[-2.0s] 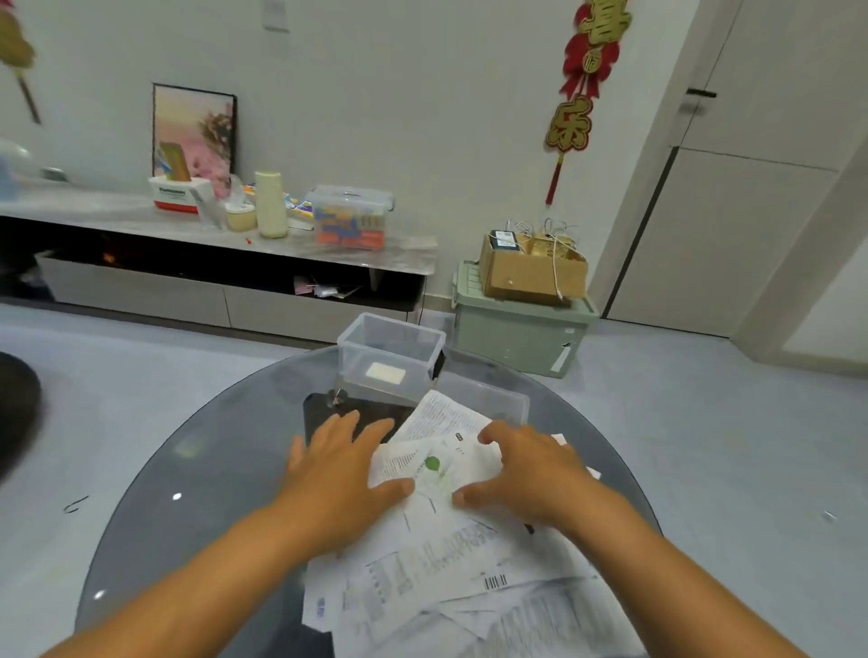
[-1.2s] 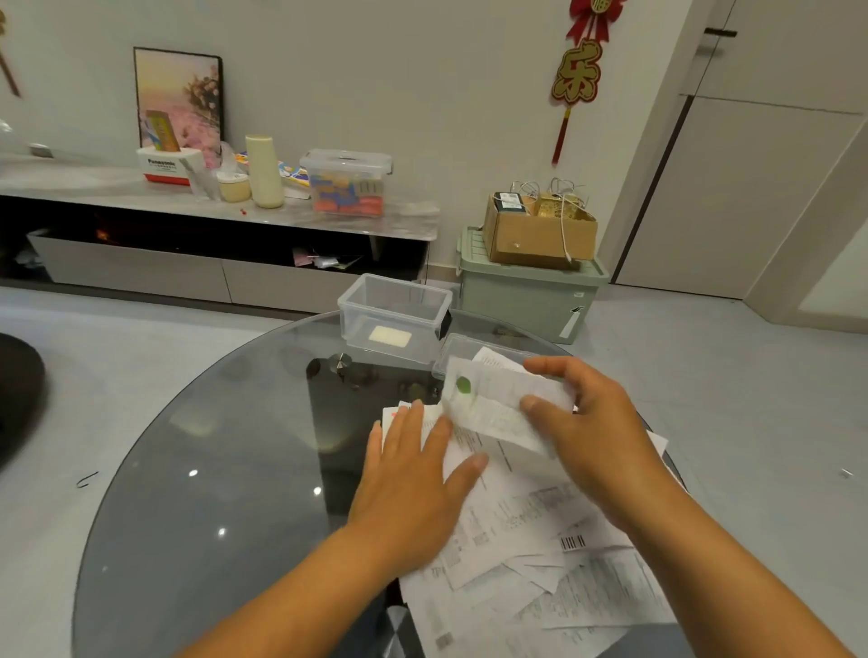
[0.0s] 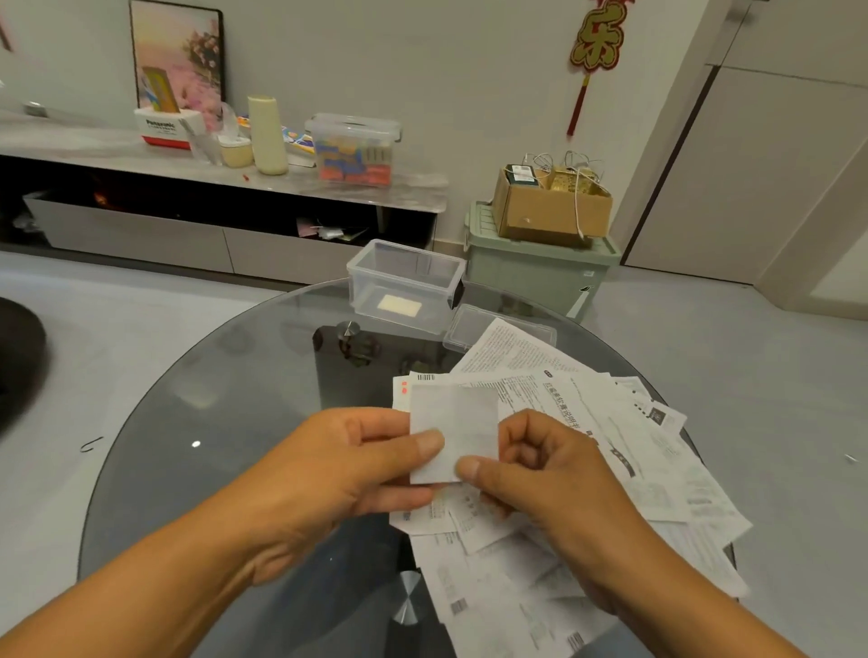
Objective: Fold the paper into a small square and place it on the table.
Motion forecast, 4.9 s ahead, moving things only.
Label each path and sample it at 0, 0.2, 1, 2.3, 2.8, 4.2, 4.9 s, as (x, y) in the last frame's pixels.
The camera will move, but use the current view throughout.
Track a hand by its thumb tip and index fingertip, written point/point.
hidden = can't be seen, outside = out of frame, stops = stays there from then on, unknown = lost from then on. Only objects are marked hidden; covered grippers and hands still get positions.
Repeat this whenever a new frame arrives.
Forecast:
small white leaflet with green dot: (453, 431) (432, 435) (475, 459) (296, 418) (285, 403) (280, 395) (280, 395)
white printed leaflet: (522, 396) (522, 396) (522, 396) (522, 396) (487, 406) (456, 486) (420, 490)
left hand: (439, 438)/(455, 442) (416, 444)/(429, 442) (461, 451)/(459, 466) (294, 409)/(268, 432) (336, 446)/(305, 412) (446, 549)/(457, 475) (420, 532)/(426, 468)
right hand: (459, 468)/(482, 459) (468, 437)/(477, 401) (467, 470)/(484, 444) (475, 495)/(484, 428) (492, 441)/(482, 444) (479, 469)/(508, 399) (462, 510)/(432, 444)

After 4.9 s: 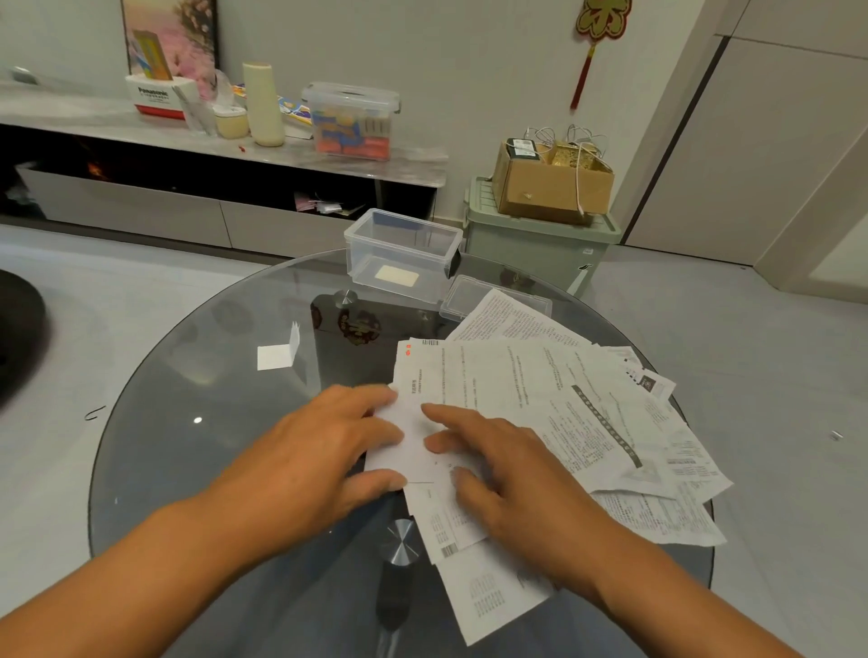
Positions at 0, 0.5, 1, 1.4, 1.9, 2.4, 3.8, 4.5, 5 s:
white printed leaflet: (414, 441) (397, 435) (401, 432) (404, 402) (332, 400) (277, 398) (253, 414) stops
narrow white printed leaflet: (469, 458) (469, 458) (469, 458) (469, 458) (469, 458) (505, 507) (491, 448) (484, 455) (488, 448)
left hand: (414, 482)/(420, 425) (412, 458)/(410, 418) (411, 450)/(404, 440) (406, 435)/(406, 384) (312, 405)/(309, 415) (268, 425)/(289, 422) (455, 451)/(449, 448) (482, 495)/(465, 427) (480, 484)/(470, 457)
right hand: (455, 464)/(426, 402) (423, 426)/(439, 454) (407, 436)/(428, 446) (421, 421)/(449, 397) (487, 381)/(481, 353) (514, 557)/(479, 444) (504, 453)/(506, 394) (508, 427)/(522, 388) (524, 398)/(521, 364)

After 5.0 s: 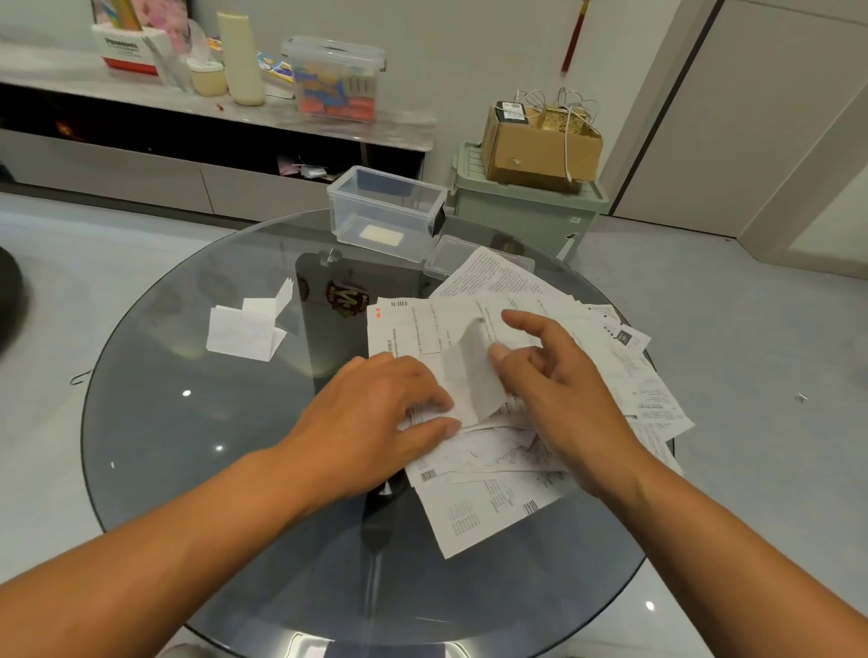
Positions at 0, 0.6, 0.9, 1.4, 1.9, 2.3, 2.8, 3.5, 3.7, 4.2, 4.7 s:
narrow white printed leaflet: (464, 380) (451, 378) (459, 374) (446, 369) (296, 360) (282, 360) (267, 340) (252, 357) stops
large printed sheet with red mark: (468, 323) (468, 323) (468, 323) (468, 323) (468, 323) (479, 352) (458, 346) (466, 376) (493, 370) (523, 368) (527, 374)
left hand: (459, 421)/(451, 400) (443, 397)/(440, 399) (445, 349)/(431, 391) (435, 392)/(415, 356) (285, 343)/(281, 344) (244, 382)/(260, 371) (270, 359)/(254, 361) (393, 498)/(427, 352) (413, 415)/(447, 369) (459, 394)/(426, 282) (470, 410)/(496, 389)
right hand: (501, 341)/(500, 311) (478, 407)/(462, 363) (456, 387)/(469, 399) (447, 398)/(467, 366) (464, 388)/(468, 354) (434, 421)/(438, 383) (486, 407)/(481, 412) (546, 380)/(563, 385) (552, 395)/(571, 387) (525, 408)/(574, 336) (569, 366)/(611, 321)

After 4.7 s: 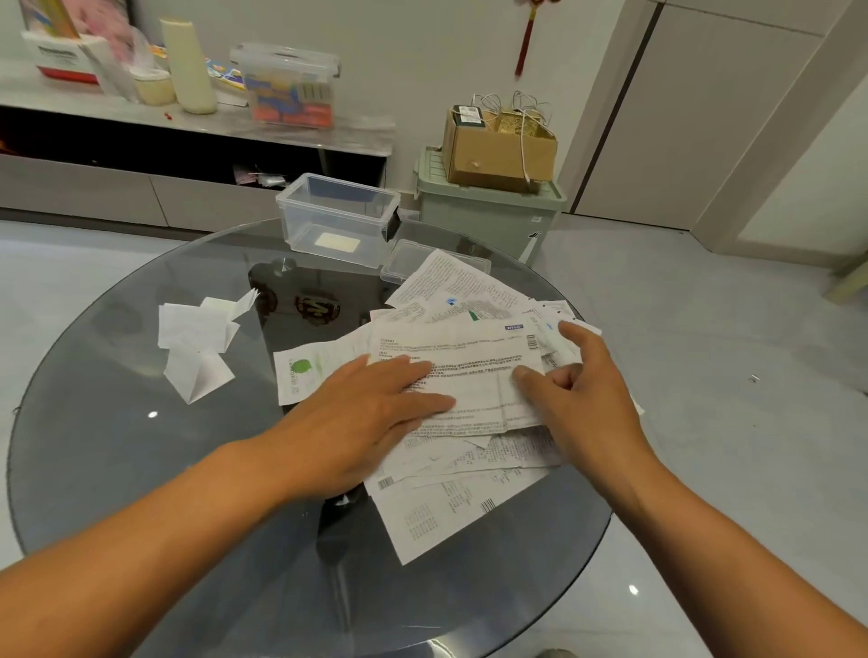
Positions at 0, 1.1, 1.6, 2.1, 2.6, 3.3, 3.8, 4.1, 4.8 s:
large printed sheet with red mark: (458, 373) (425, 396) (431, 389) (426, 387) (434, 390) (213, 383) (204, 391) (197, 383) (177, 363)
small white leaflet with green dot: (319, 366) (319, 366) (319, 366) (319, 366) (319, 366) (319, 366) (305, 388) (299, 387) (322, 383)
left hand: (423, 412)/(452, 389) (407, 382)/(431, 377) (427, 409)/(420, 367) (423, 378)/(415, 373) (417, 330)/(442, 376) (231, 339)/(205, 363) (216, 361)/(217, 366) (262, 353)/(272, 323) (309, 352)/(306, 314)
right hand: (521, 362)/(560, 316) (459, 413)/(448, 373) (466, 382)/(488, 399) (462, 384)/(472, 390) (445, 376)/(454, 355) (440, 369)/(438, 382) (309, 424)/(317, 344) (322, 380)/(335, 379) (341, 383)/(346, 356)

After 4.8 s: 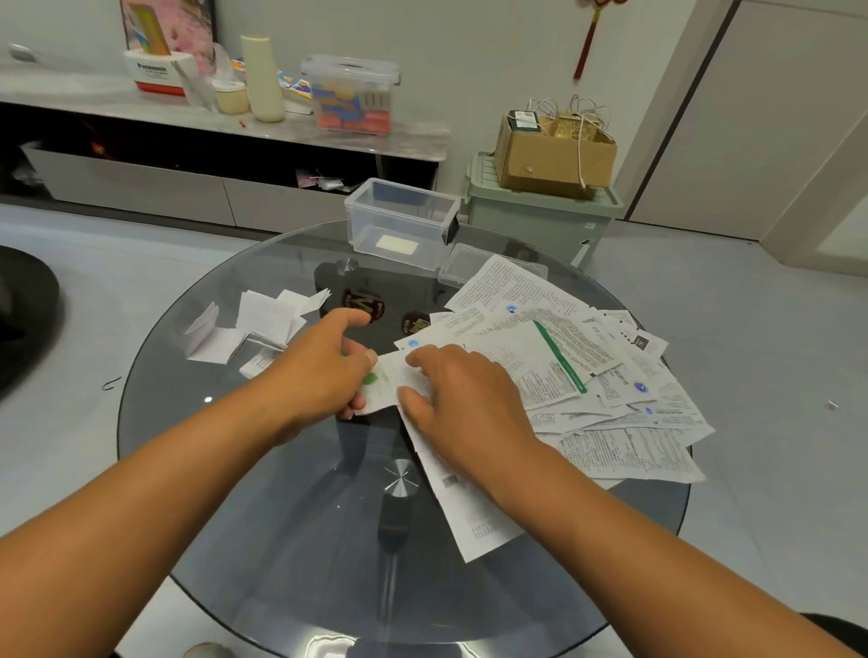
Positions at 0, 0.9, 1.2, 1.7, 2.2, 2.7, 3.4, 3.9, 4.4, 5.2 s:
small white leaflet with green dot: (389, 379) (411, 382) (416, 370) (439, 374) (434, 370) (438, 377) (380, 402) hidden hidden (312, 351)
small white leaflet with green dot: (439, 396) (439, 396) (439, 396) (439, 396) (439, 396) (439, 396) (439, 396) (454, 397) (436, 418) (443, 409)
white leaflet with green stripes: (522, 364) (522, 364) (522, 364) (522, 364) (522, 364) (522, 364) (522, 364) (522, 364) (448, 374) (453, 380)
left hand: (373, 348)/(371, 312) (386, 332)/(388, 366) (398, 366)/(411, 358) (426, 378)/(441, 363) (420, 352)/(441, 378) (424, 359)/(430, 370) (378, 385)/(380, 385) (311, 418)/(326, 418) (355, 399)/(343, 377) (431, 421)/(425, 360)
right hand: (402, 380)/(407, 354) (427, 387)/(422, 388) (426, 401)/(417, 395) (440, 378)/(460, 354) (449, 366)/(453, 374) (451, 376)/(453, 365) (432, 378)/(419, 358) (426, 399)/(437, 375) (440, 408)/(439, 420) (443, 412)/(458, 349)

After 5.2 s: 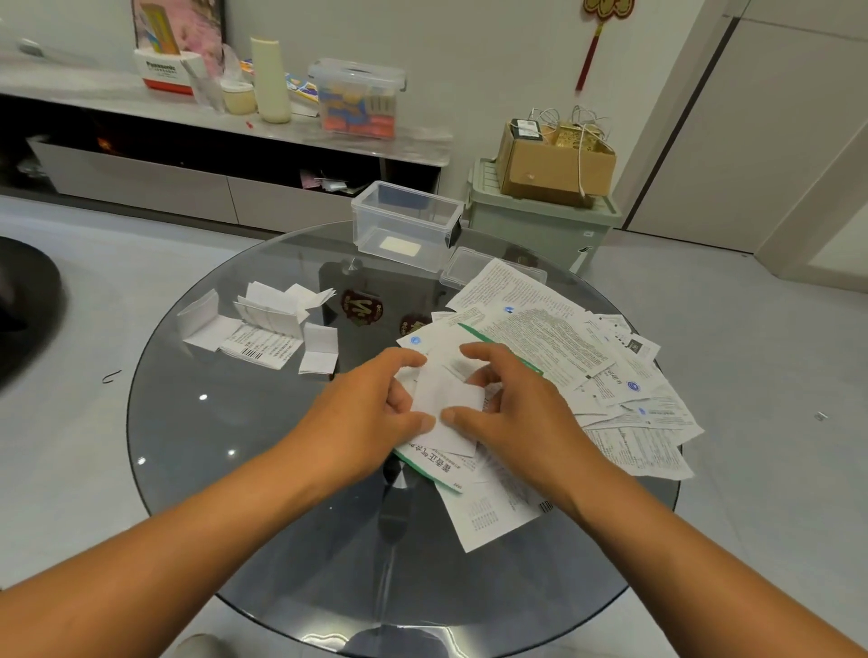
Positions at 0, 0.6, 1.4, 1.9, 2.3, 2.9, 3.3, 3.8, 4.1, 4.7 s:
small white leaflet with green dot: (445, 404) (443, 412) (447, 395) (432, 356) (425, 392) (321, 393) (324, 386) (329, 375) stops
white leaflet with green stripes: (454, 355) (454, 355) (454, 355) (454, 355) (454, 355) (443, 390) (452, 390) (465, 391) (468, 386) (480, 384)
left hand: (432, 416)/(428, 357) (438, 413)/(433, 418) (439, 399)/(443, 354) (424, 350)/(459, 367) (427, 391)/(431, 410) (330, 370)/(295, 370) (375, 351)/(378, 330) (410, 385)/(424, 351) (374, 390)/(433, 365) (451, 399)/(441, 340)
right hand: (445, 408)/(460, 348) (458, 455)/(445, 402) (449, 410)/(469, 401) (442, 374)/(439, 354) (439, 381)/(445, 340) (419, 486)/(414, 389) (459, 492)/(422, 393) (477, 455)/(454, 413) (486, 421)/(499, 434) (460, 408)/(519, 318)

